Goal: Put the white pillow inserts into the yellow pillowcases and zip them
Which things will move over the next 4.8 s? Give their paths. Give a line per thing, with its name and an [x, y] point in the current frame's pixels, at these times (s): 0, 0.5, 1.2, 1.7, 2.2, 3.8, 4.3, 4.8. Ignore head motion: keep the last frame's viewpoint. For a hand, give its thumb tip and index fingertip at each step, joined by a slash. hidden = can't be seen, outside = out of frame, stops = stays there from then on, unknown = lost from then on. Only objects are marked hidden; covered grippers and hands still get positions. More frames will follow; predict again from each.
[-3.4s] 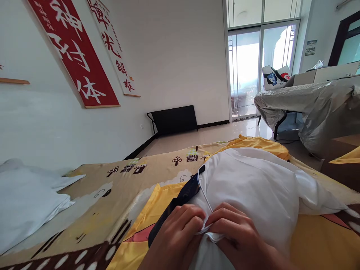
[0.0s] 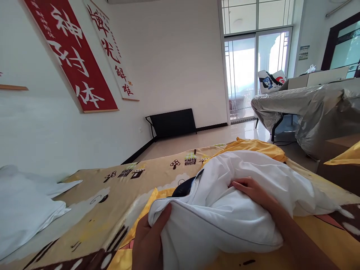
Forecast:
white pillow insert with dark patch: [242, 202] [240, 201] [248, 197] [254, 193] [253, 197] [252, 201] [263, 161] [280, 101]
left hand: [171, 202]/[169, 215] [168, 195]/[166, 205] [183, 208]/[181, 222] unknown
right hand: [233, 183]/[231, 190] [202, 262]/[200, 260] [213, 216]/[213, 189] [212, 225]/[199, 213] [225, 203]/[223, 206] [241, 187]/[241, 197] unknown

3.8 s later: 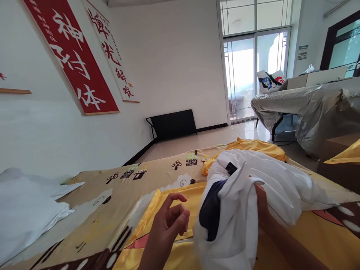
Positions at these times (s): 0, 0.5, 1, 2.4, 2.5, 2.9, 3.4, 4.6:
white pillow insert with dark patch: [253, 199] [264, 160] [279, 103] [276, 204] [280, 210] [288, 207] [267, 221] [271, 224]
yellow rabbit-print pillowcase: [264, 251] [264, 251] [264, 251] [221, 263] [223, 264] outside outside outside
left hand: [191, 208]/[185, 205] [140, 221]/[144, 223] [199, 241]/[198, 253] [208, 223]/[210, 212] [209, 227]/[211, 218] outside/[224, 264] outside outside

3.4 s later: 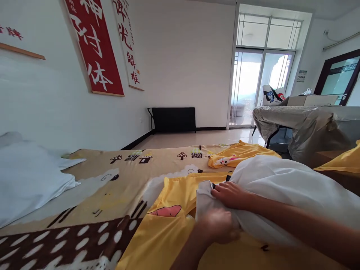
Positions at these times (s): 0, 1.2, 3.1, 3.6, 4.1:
white pillow insert with dark patch: [276, 195] [278, 197] [277, 203] [273, 207] [270, 208]
yellow rabbit-print pillowcase: [231, 248] [234, 251] [198, 240] [195, 237] [192, 239]
left hand: [237, 237]/[228, 232] [218, 215]/[215, 226] [207, 182]/[206, 189] [207, 184]/[206, 188] [205, 181]/[205, 185]
right hand: [218, 195]/[216, 195] [207, 216]/[209, 217] [207, 241]/[209, 244] [216, 211]/[209, 205] [229, 196]/[229, 189]

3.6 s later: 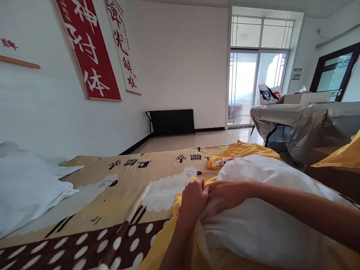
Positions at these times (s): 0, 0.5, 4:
white pillow insert with dark patch: [270, 206] [268, 208] [287, 192]
yellow rabbit-print pillowcase: [194, 240] [191, 242] [227, 222]
left hand: [204, 186]/[204, 190] [203, 184]/[203, 188] [226, 166]/[227, 161]
right hand: [214, 213]/[207, 207] [227, 198]/[227, 190] [241, 159]/[238, 160]

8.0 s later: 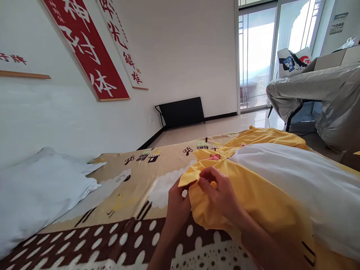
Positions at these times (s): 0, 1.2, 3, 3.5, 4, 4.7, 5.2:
yellow rabbit-print pillowcase: [250, 197] [254, 197] hidden [250, 198] [251, 199] [254, 202] [258, 203]
right hand: [199, 179]/[199, 181] [201, 180]/[206, 187] [214, 177]/[208, 171] [199, 190]/[203, 197] [200, 190]/[201, 193] [210, 189]/[205, 193] [211, 190]/[211, 198]

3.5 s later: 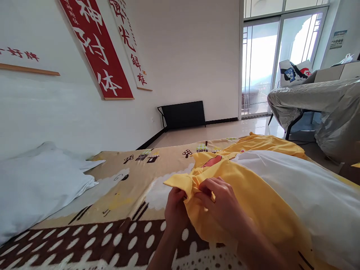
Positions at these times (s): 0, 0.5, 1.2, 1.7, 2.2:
yellow rabbit-print pillowcase: [247, 202] [249, 204] [252, 206] [255, 208] [253, 206]
left hand: [184, 191]/[185, 194] [195, 189]/[195, 189] unknown
right hand: [198, 192]/[201, 199] [200, 191]/[200, 195] [209, 191]/[205, 195] [211, 191]/[210, 199] [204, 192]/[199, 190]

